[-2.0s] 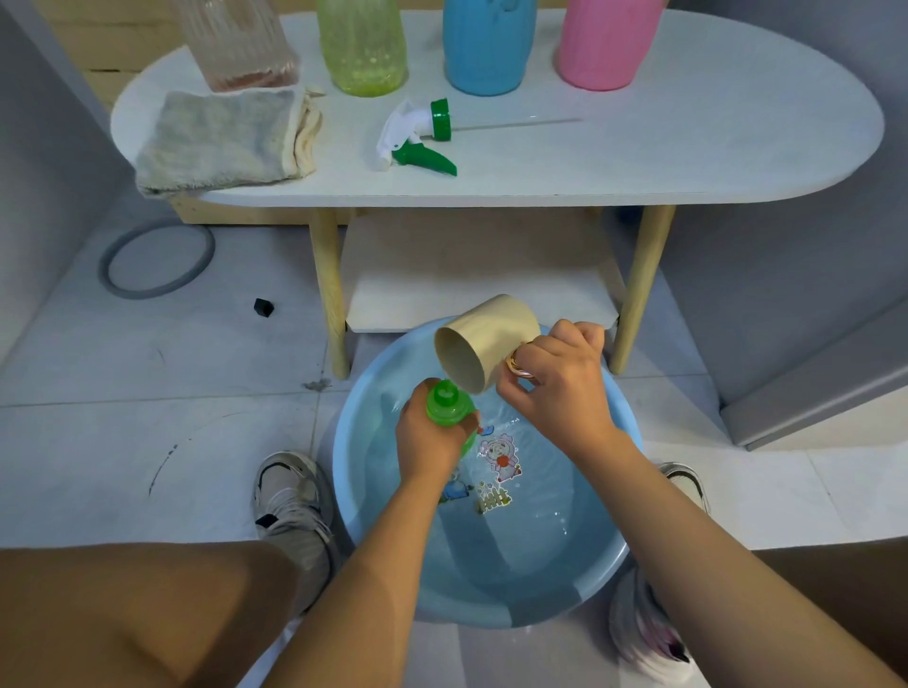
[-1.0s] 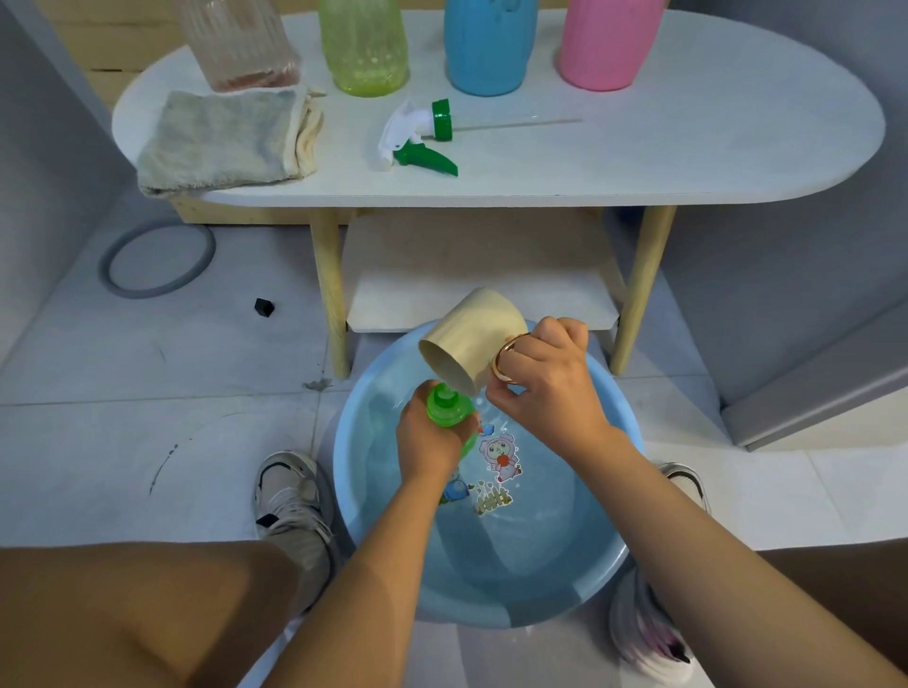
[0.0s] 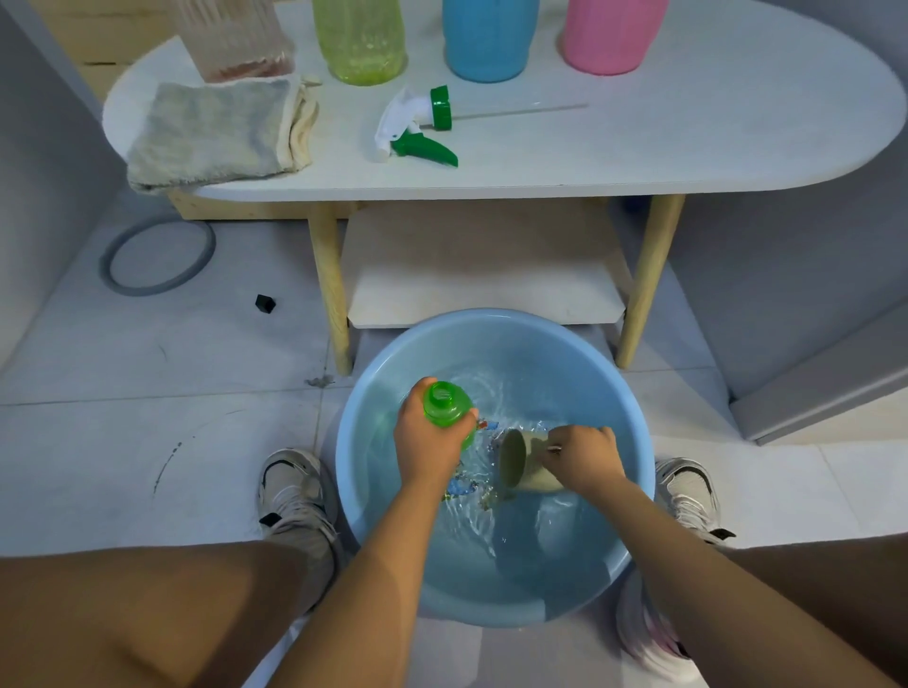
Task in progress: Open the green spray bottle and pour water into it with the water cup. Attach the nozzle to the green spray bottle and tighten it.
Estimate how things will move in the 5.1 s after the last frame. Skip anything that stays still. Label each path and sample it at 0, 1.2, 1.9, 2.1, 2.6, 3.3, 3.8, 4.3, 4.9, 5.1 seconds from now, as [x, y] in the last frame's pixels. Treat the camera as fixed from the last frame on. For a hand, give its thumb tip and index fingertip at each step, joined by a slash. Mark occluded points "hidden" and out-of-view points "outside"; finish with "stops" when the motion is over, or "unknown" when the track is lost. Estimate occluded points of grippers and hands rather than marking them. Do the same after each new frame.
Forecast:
green ribbed spray bottle: [448, 416] [456, 415] [457, 415] [456, 416] [456, 415] [457, 415] [460, 408] [463, 373] [497, 125] [532, 76]
beige cup with ring handle: [528, 461] [494, 347] [487, 341] [484, 340] [482, 339] [476, 338] [517, 329] [575, 299] hidden outside
left hand: [475, 409]/[439, 377] [480, 409]/[453, 386] [480, 406]/[450, 383] [481, 405]/[450, 382] [480, 405]/[450, 383] [480, 401]/[459, 386] [483, 400]/[452, 373] [498, 364]/[466, 322] [556, 108]/[496, 82] [581, 72]/[525, 16]
right hand: [543, 439]/[562, 460] [521, 353]/[546, 377] [512, 347]/[536, 372] [508, 347]/[530, 371] [511, 343]/[529, 370] [512, 346]/[525, 376] [541, 338]/[560, 365] [597, 285]/[627, 310] outside/[811, 50] [820, 6]/[799, 59]

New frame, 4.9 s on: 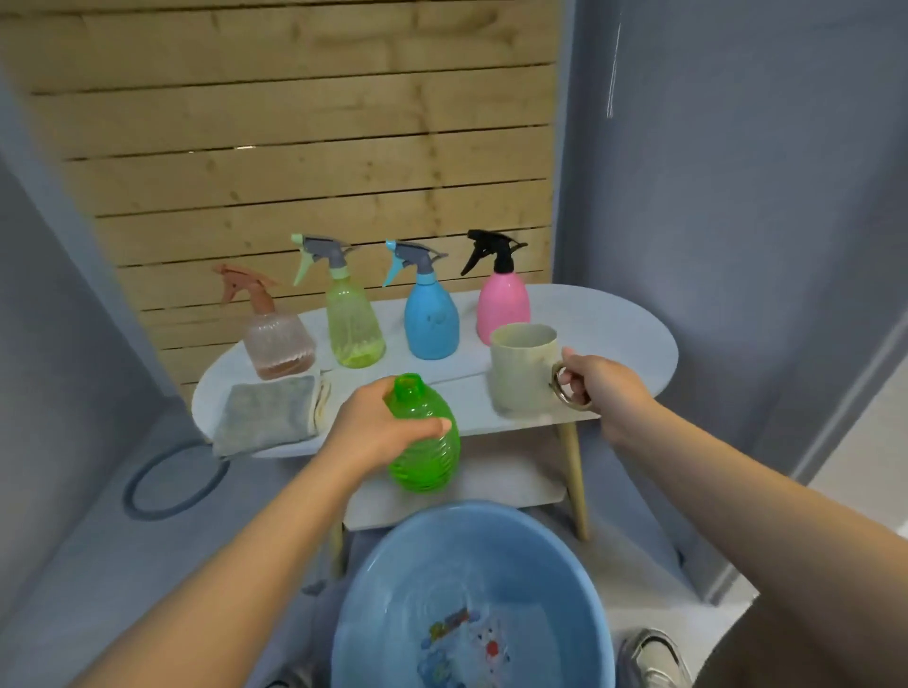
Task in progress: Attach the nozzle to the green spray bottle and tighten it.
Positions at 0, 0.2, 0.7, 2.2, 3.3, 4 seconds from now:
green ribbed spray bottle: [421, 440] [440, 406] [477, 373] [468, 371] stops
beige cup with ring handle: [524, 369] [553, 342] [562, 326] [535, 304] stops
white and green spray nozzle: [389, 392] [389, 392] [389, 392] [343, 313] [444, 212] [459, 178]
left hand: [449, 424]/[427, 399] [466, 392]/[440, 363] [498, 357]/[469, 334] [346, 314]/[340, 287] [389, 263]/[393, 246] [451, 334]/[460, 316]
right hand: [559, 350]/[565, 378] [579, 343]/[573, 369] [584, 351]/[588, 373] [444, 327]/[448, 294] [450, 242]/[448, 226] [455, 211]/[446, 192]

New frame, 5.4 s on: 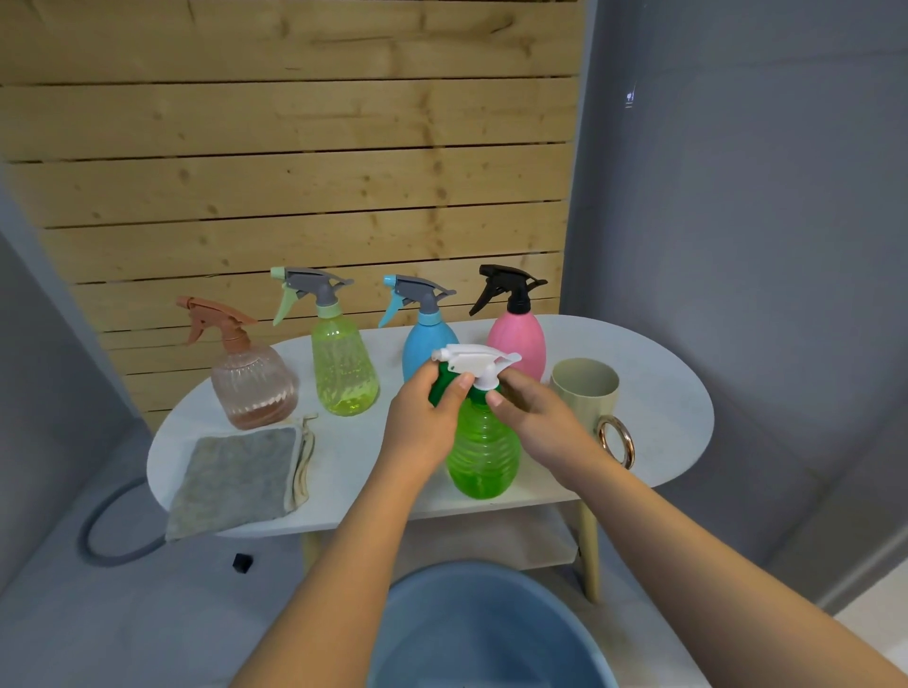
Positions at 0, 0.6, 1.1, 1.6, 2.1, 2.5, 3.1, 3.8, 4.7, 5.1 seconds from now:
green ribbed spray bottle: [484, 448] [481, 451] [481, 454] [485, 453] [488, 453] [486, 454] [488, 453] [486, 453] [496, 445] [506, 414]
white and green spray nozzle: [475, 365] [467, 365] [475, 362] [478, 363] [490, 362] [489, 363] [490, 362] [491, 360] [496, 356] [512, 316]
left hand: [466, 369]/[464, 359] [462, 423]/[449, 383] [471, 407]/[430, 371] [476, 415]/[431, 368] [482, 424]/[433, 374] [481, 423]/[434, 377] [484, 423]/[449, 382] [491, 433]/[477, 384] [507, 458]/[489, 399] [512, 425]/[494, 367]
right hand: [484, 392]/[472, 369] [472, 389]/[473, 369] [465, 397]/[487, 373] [471, 395]/[478, 374] [472, 395]/[488, 382] [465, 399]/[484, 385] [464, 403]/[492, 383] [470, 394]/[467, 380] [496, 387]/[507, 379] [514, 377]/[522, 359]

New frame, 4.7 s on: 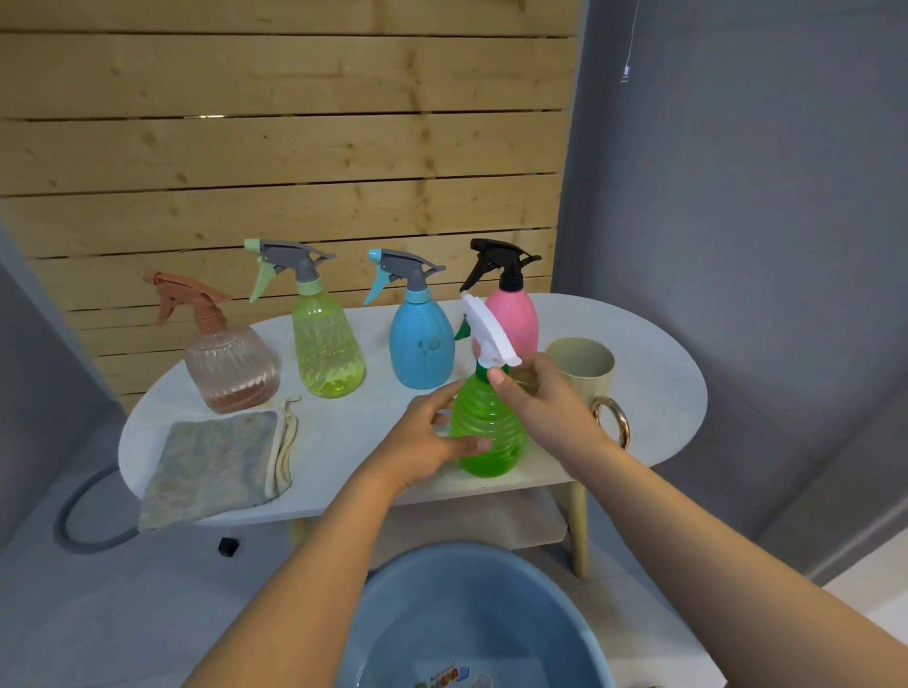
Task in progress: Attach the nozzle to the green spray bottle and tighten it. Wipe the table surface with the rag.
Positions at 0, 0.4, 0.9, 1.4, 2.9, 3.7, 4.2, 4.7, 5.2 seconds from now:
green ribbed spray bottle: [488, 428] [498, 396] [609, 279] [601, 318] stops
beige cup with ring handle: [580, 373] [580, 373] [580, 373] [580, 373] [580, 373] [580, 373] [580, 373] [577, 380] [452, 404]
white and green spray nozzle: [488, 335] [505, 293] [624, 177] [604, 250] [599, 255] stops
gray folded rag: [217, 464] [217, 464] [217, 464] [217, 464] [217, 464] [253, 454] [386, 438] [435, 429] [254, 449]
left hand: [499, 441]/[481, 380] [505, 407]/[486, 346] [599, 277]/[610, 239] [579, 331]/[605, 312] [418, 446]/[408, 416] [305, 454]/[283, 415] [446, 448]/[420, 404] [480, 450]/[477, 404] [286, 464]/[268, 423]
right hand: [488, 368]/[500, 360] [508, 357]/[516, 338] [592, 252]/[611, 234] [600, 304]/[597, 276] [484, 429]/[480, 413] [447, 439]/[443, 427] [587, 407]/[596, 386] [606, 396]/[616, 422] [489, 402]/[497, 426]

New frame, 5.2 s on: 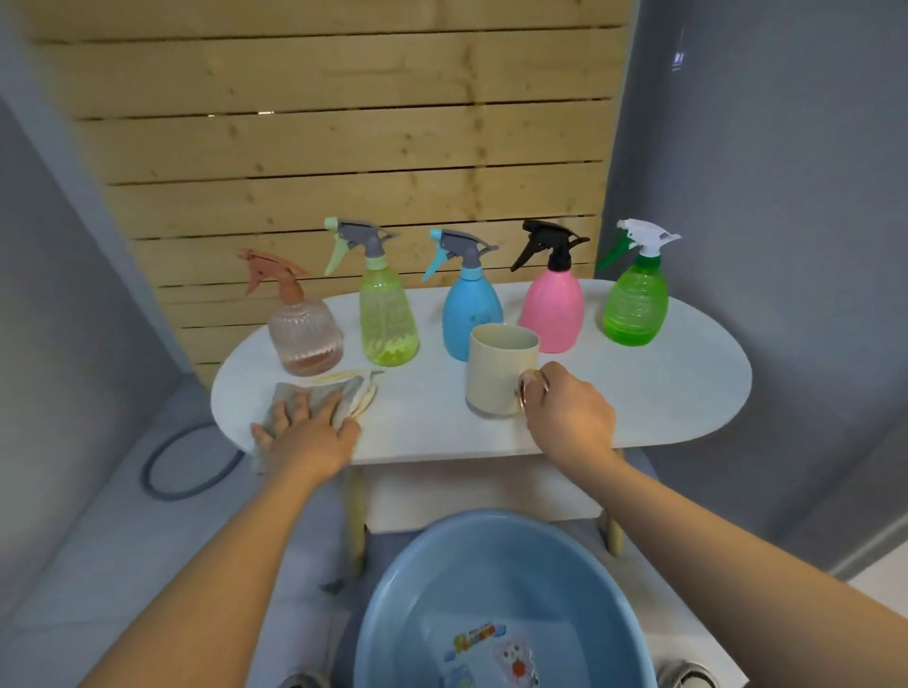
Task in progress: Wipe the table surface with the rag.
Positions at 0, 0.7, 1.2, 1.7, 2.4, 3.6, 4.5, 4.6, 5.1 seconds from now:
beige cup with ring handle: [501, 369] [594, 361] [707, 345] [731, 335] [664, 350] [647, 348] [647, 348] [647, 348] [640, 356]
gray folded rag: [315, 411] [467, 401] [579, 385] [614, 400] [454, 405] [472, 406] [361, 415] [398, 413] [459, 409]
left hand: [351, 418]/[334, 383] [523, 412]/[512, 373] [648, 395]/[638, 358] [672, 422]/[687, 389] [507, 423]/[501, 387] [524, 412]/[511, 375] [412, 415]/[397, 380] [450, 417]/[436, 380] [525, 414]/[509, 376]
right hand: [536, 366]/[542, 389] [633, 352]/[638, 370] [753, 341]/[756, 352] [778, 333]/[783, 343] [710, 350]/[712, 370] [615, 368]/[637, 350] [568, 390]/[565, 365] [600, 392]/[604, 366] [695, 379]/[687, 376]

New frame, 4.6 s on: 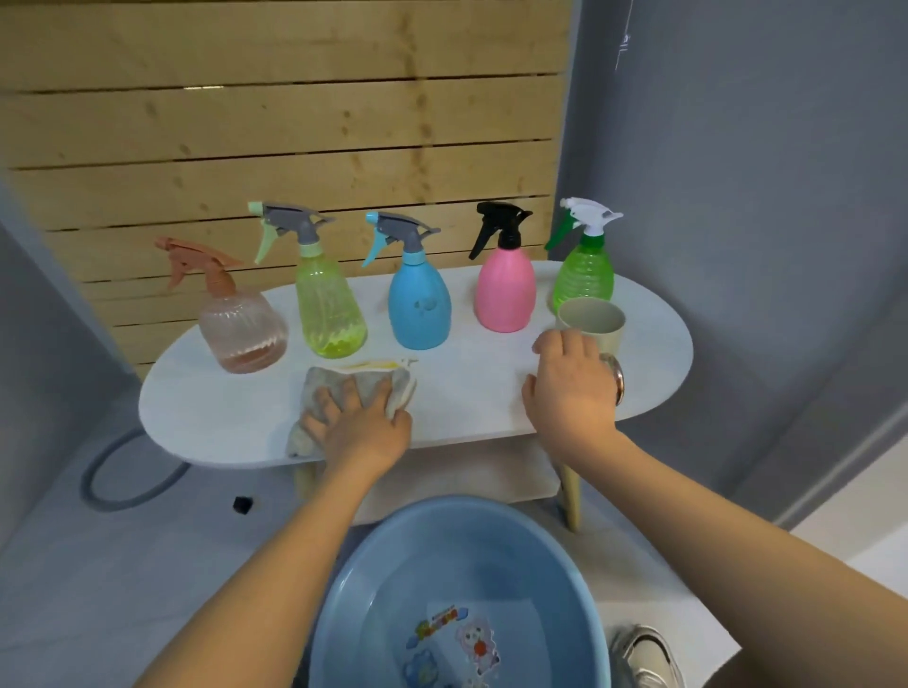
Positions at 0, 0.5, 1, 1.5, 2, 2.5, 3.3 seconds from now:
beige cup with ring handle: [590, 328] [583, 337] [568, 339] stops
gray folded rag: [352, 406] [427, 396] [473, 383] [474, 412] [383, 506] [224, 368] [233, 418]
left hand: [396, 408]/[382, 371] [473, 401]/[457, 363] [518, 397]/[513, 357] [471, 441]/[514, 405] [376, 504]/[380, 467] [200, 397]/[213, 367] [229, 386]/[239, 381]
right hand: [542, 376]/[546, 348] [634, 358]/[629, 355] [645, 354]/[642, 311] [593, 400]/[578, 380] [412, 496]/[414, 474] [256, 380]/[255, 376] [245, 397]/[236, 389]

